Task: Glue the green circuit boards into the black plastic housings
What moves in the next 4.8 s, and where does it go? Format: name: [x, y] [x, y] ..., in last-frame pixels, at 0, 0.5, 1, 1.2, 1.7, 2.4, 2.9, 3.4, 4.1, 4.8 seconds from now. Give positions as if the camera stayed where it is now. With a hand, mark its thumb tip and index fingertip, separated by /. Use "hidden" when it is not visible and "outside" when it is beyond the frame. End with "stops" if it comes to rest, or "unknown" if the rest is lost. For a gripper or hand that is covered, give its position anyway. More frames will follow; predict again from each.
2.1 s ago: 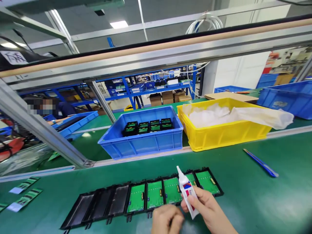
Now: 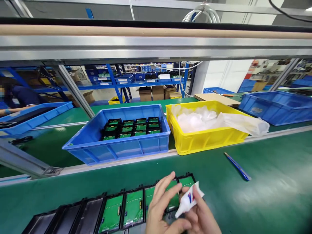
white glue tube with red label: [189, 200] [216, 181] [210, 186] [206, 186] [202, 189] [202, 191] [203, 189] [202, 190] [205, 192] [206, 191]
left hand: [188, 224]/[181, 189] outside/[195, 201] [203, 233]/[195, 199] [202, 233]/[195, 200] [201, 231]/[195, 200] [200, 229]/[195, 200] stops
right hand: [193, 185]/[181, 189] [209, 175]/[204, 173] [201, 184]/[197, 177] [199, 184]/[193, 176] [201, 189]/[190, 176] [196, 187]/[192, 180] [197, 187]/[191, 179] [198, 186]/[190, 180] [201, 188]/[192, 181] [202, 187]/[192, 181]

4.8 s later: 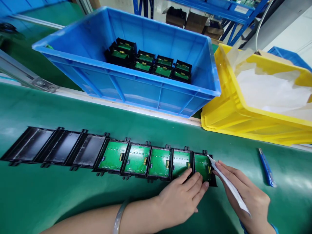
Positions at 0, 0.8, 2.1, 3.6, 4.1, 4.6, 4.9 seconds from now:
white glue tube with red label: [231, 187] [231, 187] [228, 187] [279, 186] [235, 172] [221, 170] [221, 170]
left hand: [203, 208]/[208, 184] [203, 207]/[208, 183] [203, 207]/[207, 183] [198, 193]/[204, 161] [194, 182]/[208, 150] [191, 177]/[206, 149] [191, 176]/[206, 149]
right hand: [225, 178]/[215, 166] [226, 179]/[215, 168] [225, 180]/[214, 168] [256, 172]/[249, 172] [222, 171]/[214, 173] [211, 171]/[210, 174] [211, 172]/[210, 175]

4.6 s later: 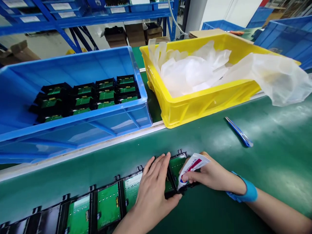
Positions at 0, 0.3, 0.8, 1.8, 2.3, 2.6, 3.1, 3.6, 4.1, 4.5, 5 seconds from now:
white glue tube with red label: [192, 168] [190, 170] [189, 170] [189, 168] [188, 168] [185, 169] [185, 168] [187, 167] stops

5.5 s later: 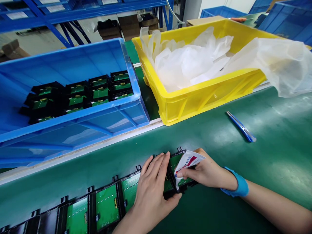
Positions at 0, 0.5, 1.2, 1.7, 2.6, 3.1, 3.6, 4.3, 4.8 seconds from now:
white glue tube with red label: [187, 164] [187, 165] [205, 157] [202, 173] [164, 207] [165, 208] [165, 209] [166, 209] [164, 212]
left hand: [173, 187]/[171, 154] [172, 187]/[171, 154] [176, 191]/[171, 153] [156, 213]/[142, 162] [159, 208]/[145, 165] [159, 208]/[146, 166] stops
right hand: [176, 174]/[183, 178] [175, 172]/[179, 176] [186, 169]/[184, 164] [178, 174]/[175, 167] [168, 189]/[146, 188] [170, 188]/[147, 189] [164, 192]/[151, 186] [166, 192]/[152, 186] [166, 192]/[147, 188]

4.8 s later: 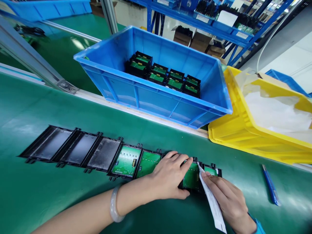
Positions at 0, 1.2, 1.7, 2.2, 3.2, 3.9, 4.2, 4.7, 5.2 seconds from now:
white glue tube with red label: [212, 198] [210, 199] [208, 199] [208, 199] [241, 179] [206, 176] [203, 176] [205, 178] [203, 173]
left hand: [189, 195]/[193, 160] [190, 194]/[194, 160] [190, 194]/[193, 160] [190, 195]/[193, 160] [188, 197]/[193, 154] [181, 187]/[198, 153] [181, 187]/[199, 154] [189, 189]/[199, 161] [196, 181]/[203, 167]
right hand: [212, 186]/[202, 173] [211, 187]/[200, 172] [210, 187]/[199, 173] [209, 187]/[198, 174] [225, 173]/[220, 170] [192, 180]/[193, 180] [191, 179]/[193, 180] [193, 176]/[193, 183] [191, 175]/[193, 178]

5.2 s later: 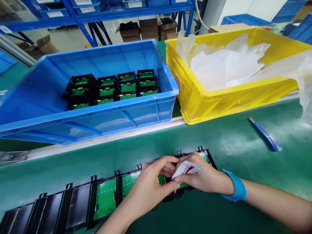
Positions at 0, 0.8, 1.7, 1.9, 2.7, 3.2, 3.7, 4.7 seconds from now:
white glue tube with red label: [185, 170] [184, 169] [183, 169] [183, 169] [188, 180] [223, 163] outside outside
left hand: [179, 184]/[182, 165] [178, 179]/[180, 160] [176, 176]/[179, 157] [176, 176]/[178, 156] [176, 182]/[179, 157] [159, 184]/[158, 167] outside/[156, 208] outside
right hand: [172, 181]/[176, 183] [172, 177]/[173, 180] [170, 176]/[170, 176] [171, 176]/[170, 176] [175, 182]/[175, 188] [207, 166]/[198, 163] unknown

